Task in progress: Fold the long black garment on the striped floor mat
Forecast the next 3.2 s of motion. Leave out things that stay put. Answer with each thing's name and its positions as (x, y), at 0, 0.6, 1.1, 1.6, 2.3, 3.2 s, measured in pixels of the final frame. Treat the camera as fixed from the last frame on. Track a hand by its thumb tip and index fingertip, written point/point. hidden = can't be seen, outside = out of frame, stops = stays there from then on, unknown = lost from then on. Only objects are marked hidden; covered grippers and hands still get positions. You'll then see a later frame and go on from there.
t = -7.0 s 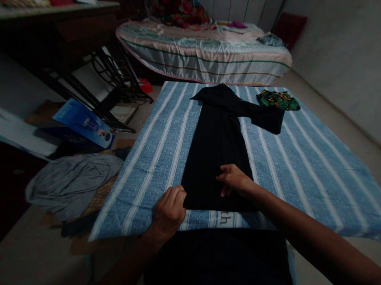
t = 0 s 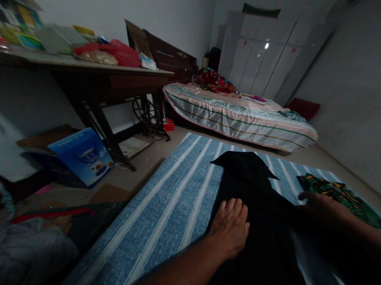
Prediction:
long black garment: (256, 222) (252, 216) (251, 217) (254, 215) (253, 214) (242, 213)
left hand: (251, 224)/(248, 207) (248, 223)/(247, 206) (250, 220)/(243, 204) (249, 220)/(243, 204) (240, 215)/(241, 200) (234, 165)/(234, 160)
right hand: (297, 205)/(297, 201) (229, 149)/(229, 153) (228, 154)/(229, 154) (232, 158)/(236, 161) (242, 159)/(241, 155) (251, 163)/(251, 159)

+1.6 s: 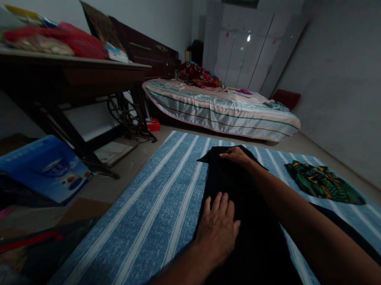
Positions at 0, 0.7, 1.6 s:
long black garment: (245, 214) (244, 212) (233, 213)
left hand: (240, 222)/(234, 203) (231, 217)/(231, 200) (221, 162)/(222, 158)
right hand: (220, 156)/(225, 158) (229, 155)/(229, 152) (239, 159)/(238, 155)

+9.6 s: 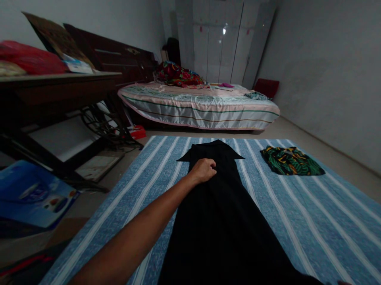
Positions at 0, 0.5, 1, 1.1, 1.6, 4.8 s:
long black garment: (217, 212) (220, 225) (223, 224) (223, 225) (225, 226) (218, 232)
left hand: (213, 172)/(216, 169) (213, 160)/(216, 156) (216, 161)/(216, 159) (216, 161)/(216, 160) (216, 162)/(216, 161) (211, 163)/(211, 154)

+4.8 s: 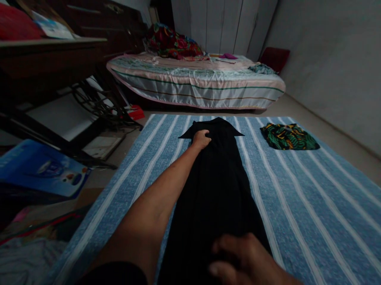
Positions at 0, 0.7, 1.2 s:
right hand: (212, 269)/(210, 262) (227, 176)/(225, 176) (223, 187)/(221, 187)

